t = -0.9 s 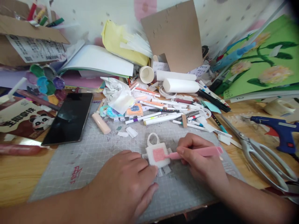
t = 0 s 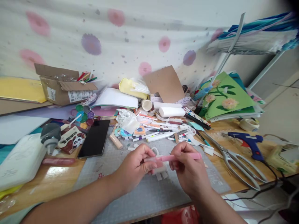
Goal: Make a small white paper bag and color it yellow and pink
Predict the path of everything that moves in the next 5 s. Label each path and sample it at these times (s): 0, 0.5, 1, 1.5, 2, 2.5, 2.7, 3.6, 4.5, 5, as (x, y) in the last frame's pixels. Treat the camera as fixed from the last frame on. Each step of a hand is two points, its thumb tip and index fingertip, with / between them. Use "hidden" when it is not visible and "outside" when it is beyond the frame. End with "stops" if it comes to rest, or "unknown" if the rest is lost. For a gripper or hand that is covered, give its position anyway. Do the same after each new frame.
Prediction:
pink highlighter pen: (175, 157) (170, 159) (194, 153) (192, 156) stops
peach glue stick: (116, 141) (116, 141) (116, 141) (116, 141) (116, 141) (116, 141) (116, 141) (116, 141) (153, 142) (157, 159)
left hand: (159, 162)/(152, 159) (159, 160)/(151, 162) (145, 152)/(147, 154) (143, 149)/(143, 153) (144, 154)/(146, 157) (142, 153)/(144, 155) (142, 153)/(145, 156) (148, 161)/(150, 164) (148, 151)/(144, 136) (158, 163)/(159, 157)
right hand: (174, 152)/(178, 158) (163, 156)/(164, 162) (194, 150)/(185, 143) (172, 137)/(171, 132) (156, 129)/(156, 126) (153, 130)/(153, 126) (152, 133)/(151, 129) (158, 126)/(158, 122) (154, 146)/(157, 142) (161, 163)/(162, 160)

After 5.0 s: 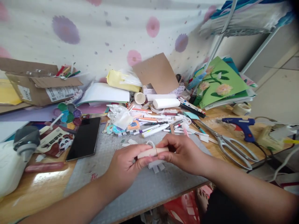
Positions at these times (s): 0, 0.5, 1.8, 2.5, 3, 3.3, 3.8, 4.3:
peach glue stick: (152, 152) (142, 144) (150, 137) (106, 127) (101, 129) stops
dark gray bottle: (27, 141) (27, 141) (27, 141) (27, 141) (27, 141) (25, 144) (130, 112) (141, 133)
left hand: (153, 157)/(154, 151) (143, 147)/(145, 141) (142, 144)/(140, 135) (152, 169)/(146, 173) (156, 174)/(150, 178) (151, 175)/(160, 173) (137, 139)/(135, 137) (143, 144)/(144, 145)
right hand: (155, 157)/(157, 153) (175, 148)/(174, 141) (155, 131)/(152, 132) (104, 130)/(105, 125) (95, 132)/(80, 127) (40, 152)/(0, 160) (127, 99)/(131, 114) (134, 132)/(142, 138)

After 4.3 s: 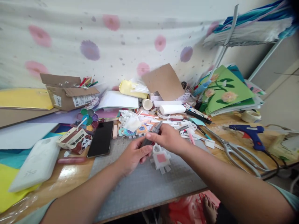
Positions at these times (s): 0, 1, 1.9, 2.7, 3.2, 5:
dark gray bottle: (150, 136) (152, 143) (217, 116) stops
white tissue sheet: (132, 123) (132, 123) (132, 123) (132, 123) (132, 123) (120, 126)
left hand: (153, 145)/(152, 147) (155, 152)/(153, 146) (149, 148)/(149, 149) (150, 148)/(150, 154) (150, 148)/(149, 154) (126, 133)/(129, 132)
right hand: (144, 135)/(151, 140) (154, 132)/(156, 134) (221, 110)/(224, 108) (172, 118)/(171, 115) (152, 119)/(152, 116) (145, 120)/(143, 117)

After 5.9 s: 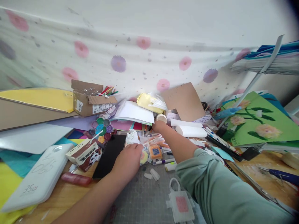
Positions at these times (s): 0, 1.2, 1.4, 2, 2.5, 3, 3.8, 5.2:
white marker with yellow tip: hidden hidden (160, 132) (177, 164) (206, 198) outside (232, 218) (229, 215)
white tissue sheet: (133, 141) (132, 141) (132, 141) (135, 152) stops
left hand: (139, 153)/(141, 153) (139, 154)/(142, 153) (139, 154)/(142, 154) (161, 169)/(163, 158) (185, 207)/(174, 208) (179, 203)/(178, 206) (175, 218)/(178, 196) (174, 221)/(176, 196)

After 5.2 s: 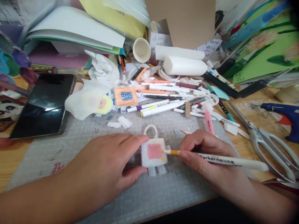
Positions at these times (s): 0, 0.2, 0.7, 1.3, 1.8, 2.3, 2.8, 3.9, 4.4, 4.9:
right hand: (179, 152)/(188, 158) (178, 156)/(186, 161) (179, 151)/(187, 158) (179, 151)/(187, 157) (180, 153)/(188, 160) (181, 149)/(188, 157) (182, 151)/(189, 159) (181, 157)/(188, 164) (180, 158)/(190, 166) (179, 146)/(185, 153)

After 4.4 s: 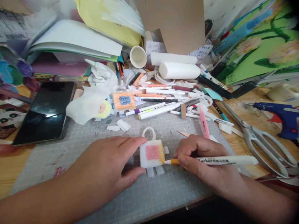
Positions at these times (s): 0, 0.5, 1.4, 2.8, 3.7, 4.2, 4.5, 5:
small white paper bag: (152, 153) (152, 153) (152, 154) (149, 161) stops
white marker with yellow tip: (210, 161) (207, 152) (203, 147) (211, 149) (201, 161) (202, 162) (198, 152) (202, 158)
left hand: (140, 166)/(146, 143) (139, 165)/(147, 143) (139, 166)/(148, 143) (130, 156)/(155, 143) (141, 174)/(143, 150) (140, 175)/(143, 150) (140, 176)/(144, 151) (139, 173)/(143, 150)
right hand: (177, 157)/(186, 165) (175, 146)/(181, 152) (175, 140)/(182, 147) (183, 148)/(190, 151) (179, 158)/(186, 161) (180, 156)/(186, 161) (182, 151)/(186, 156) (184, 153)/(189, 159)

